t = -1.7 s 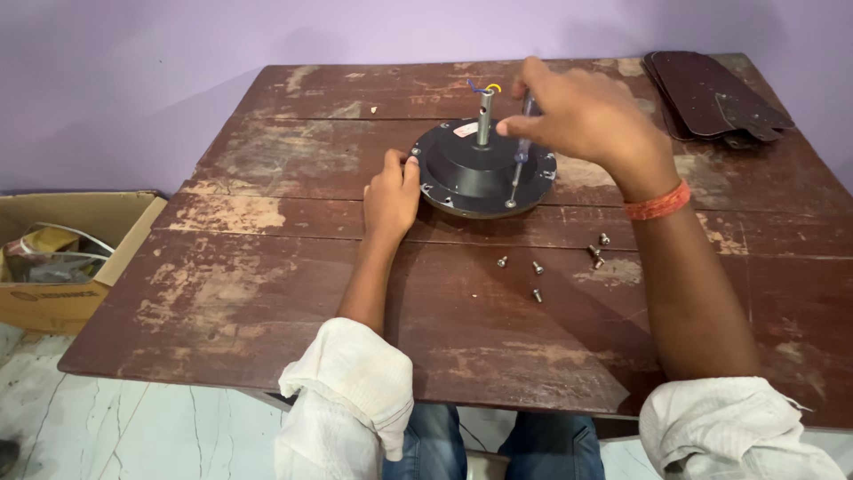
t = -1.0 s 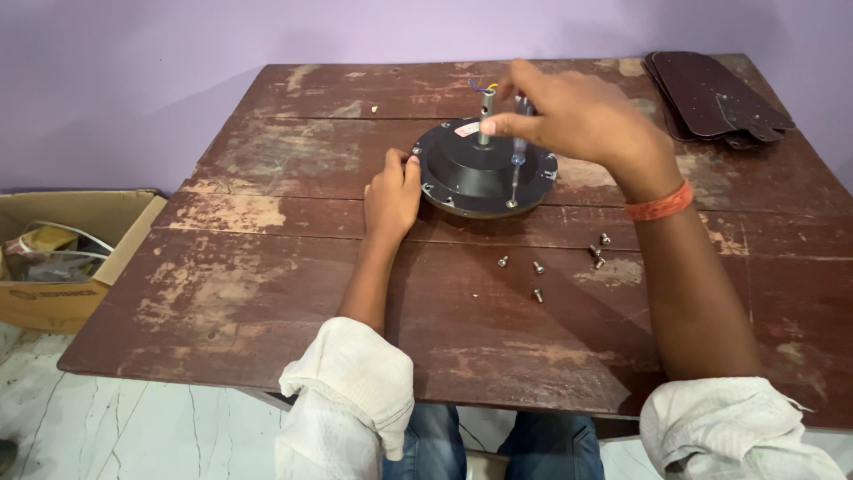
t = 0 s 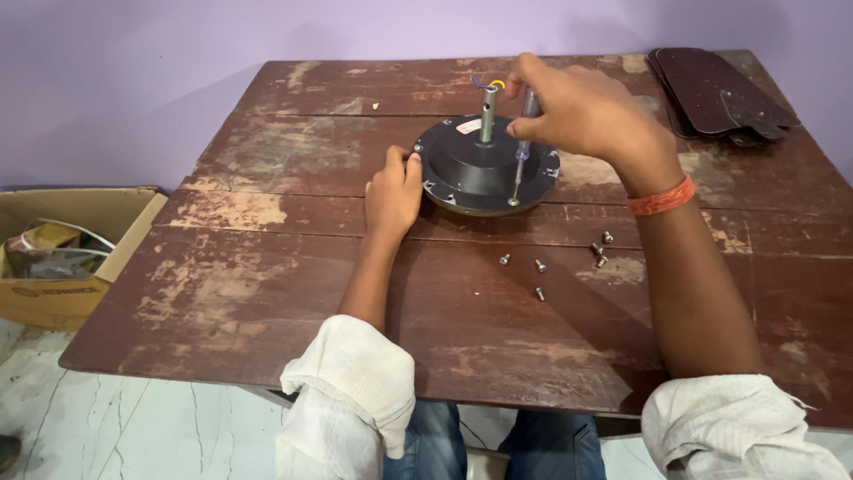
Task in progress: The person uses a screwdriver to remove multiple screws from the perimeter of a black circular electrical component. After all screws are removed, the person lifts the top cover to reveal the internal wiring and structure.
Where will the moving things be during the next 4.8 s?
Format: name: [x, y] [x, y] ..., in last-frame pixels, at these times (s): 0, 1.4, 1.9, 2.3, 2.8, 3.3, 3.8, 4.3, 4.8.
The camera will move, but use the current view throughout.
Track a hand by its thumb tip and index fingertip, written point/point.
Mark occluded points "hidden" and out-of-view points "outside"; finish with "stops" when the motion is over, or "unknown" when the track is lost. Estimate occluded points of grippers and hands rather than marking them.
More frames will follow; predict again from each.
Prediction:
clear screwdriver with red cap: [522, 144] [520, 143] hidden hidden hidden [589, 215] [604, 226] [593, 178] [590, 169]
small silver screw: [513, 201] [511, 202] [512, 202] [513, 202] [514, 201] [511, 200] [526, 265] stops
left hand: [413, 156]/[407, 159] [411, 156]/[405, 160] [415, 157]/[407, 159] [414, 157]/[407, 159] [412, 157]/[406, 159] [412, 156]/[406, 159] [411, 157]/[406, 157] [409, 151]/[390, 146] [424, 152]/[397, 150]
right hand: [514, 134]/[519, 93] [503, 120]/[511, 95] [551, 107]/[529, 108] [515, 208]/[510, 194] [516, 211]/[515, 196] [519, 200]/[516, 203] [521, 225]/[521, 233] [551, 129]/[553, 141] [588, 96]/[583, 113]

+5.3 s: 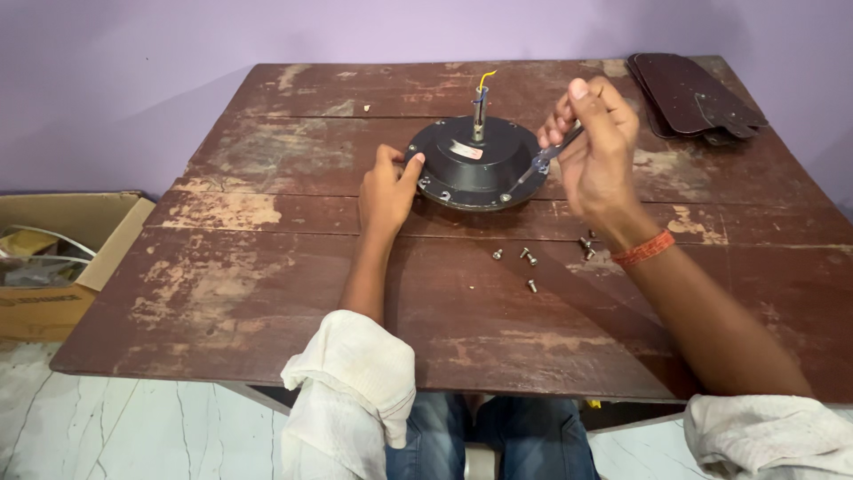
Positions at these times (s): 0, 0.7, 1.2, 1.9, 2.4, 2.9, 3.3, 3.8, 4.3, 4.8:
clear screwdriver with red cap: [546, 156] [532, 156] [504, 137] [503, 141] [505, 141] [510, 140] [507, 140] [508, 141] [508, 143] [502, 150]
right hand: [581, 85]/[582, 116] [545, 96]/[528, 117] [493, 93]/[488, 78] [495, 105]/[488, 83] [504, 93]/[493, 76] [509, 107]/[503, 81] [504, 124]/[505, 90] [486, 111]/[496, 90] [484, 113]/[490, 74] [497, 130]/[483, 89]

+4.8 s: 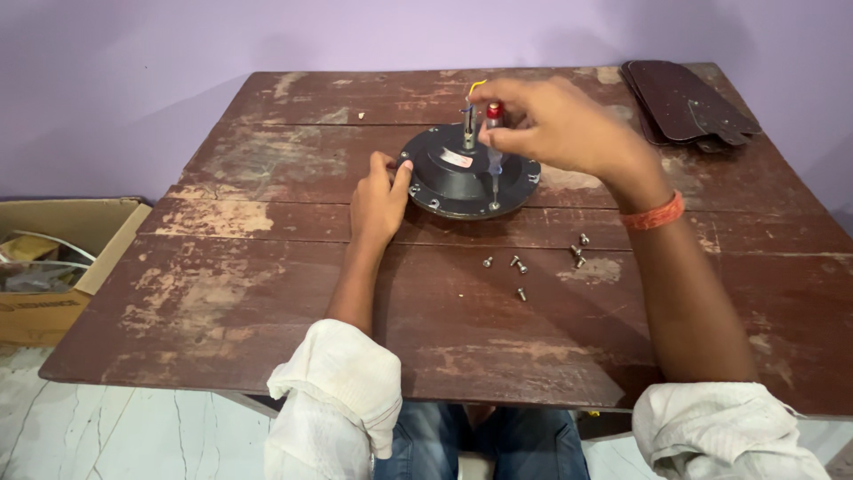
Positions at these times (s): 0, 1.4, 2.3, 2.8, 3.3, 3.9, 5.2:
right hand: [489, 137]/[476, 96] [519, 116]/[512, 84] [498, 135]/[497, 89] [500, 116]/[496, 97] [483, 132]/[494, 91] [499, 119]/[500, 88] [489, 115]/[494, 78]

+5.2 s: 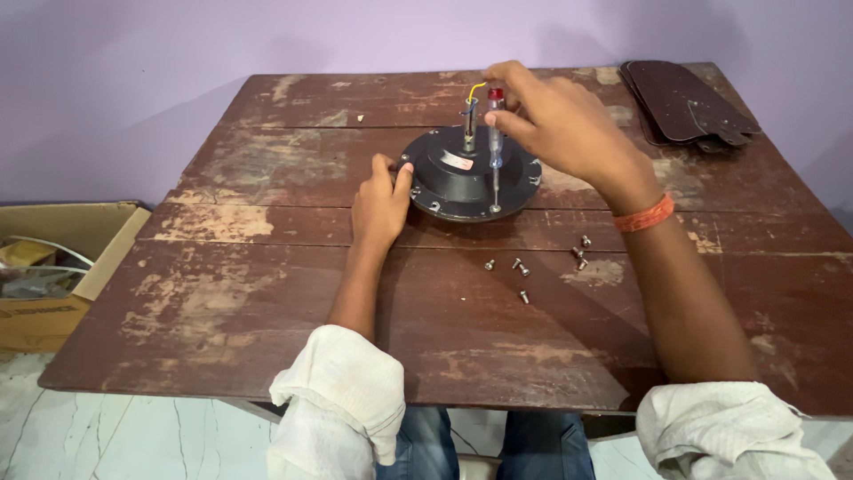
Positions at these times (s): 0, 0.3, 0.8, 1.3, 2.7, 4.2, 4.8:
right hand: [489, 117]/[495, 80] [493, 113]/[495, 110] [500, 109]/[504, 92] [482, 114]/[491, 98] [501, 103]/[495, 79] [500, 110]/[483, 99] [498, 108]/[493, 98]

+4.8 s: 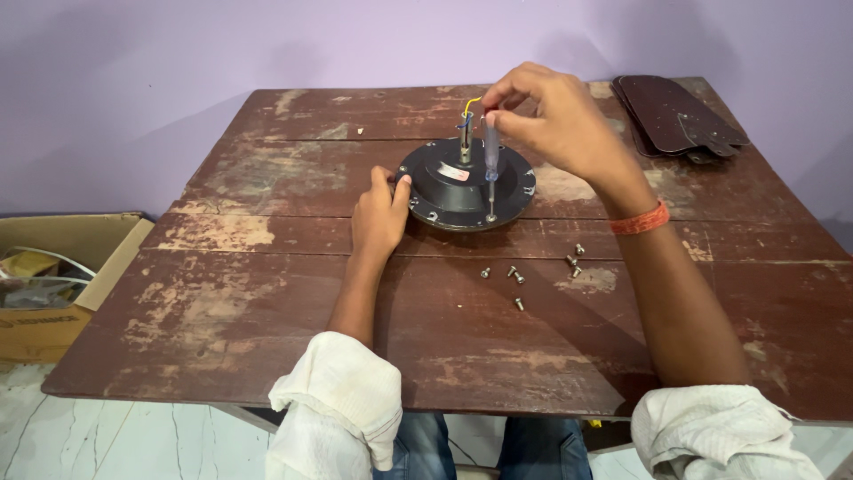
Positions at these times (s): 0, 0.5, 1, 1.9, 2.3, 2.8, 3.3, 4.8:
right hand: [493, 118]/[488, 108] [497, 117]/[492, 103] [501, 112]/[494, 98] [499, 112]/[507, 106] [497, 120]/[495, 112] [500, 114]/[501, 105] [488, 120]/[496, 108] [492, 114]/[490, 107]

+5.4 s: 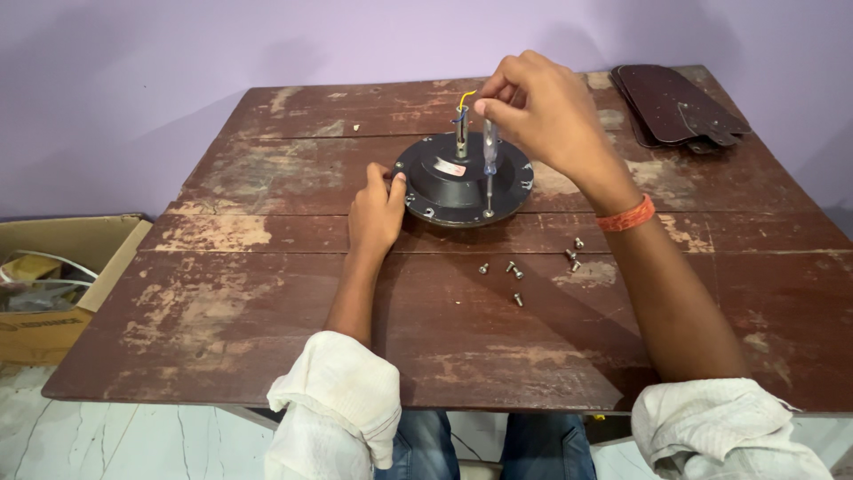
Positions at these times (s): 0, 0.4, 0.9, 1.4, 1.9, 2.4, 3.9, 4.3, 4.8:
right hand: [484, 109]/[492, 103] [473, 115]/[483, 98] [487, 115]/[481, 93] [488, 102]/[486, 81] [495, 104]/[491, 78] [487, 109]/[488, 95] stops

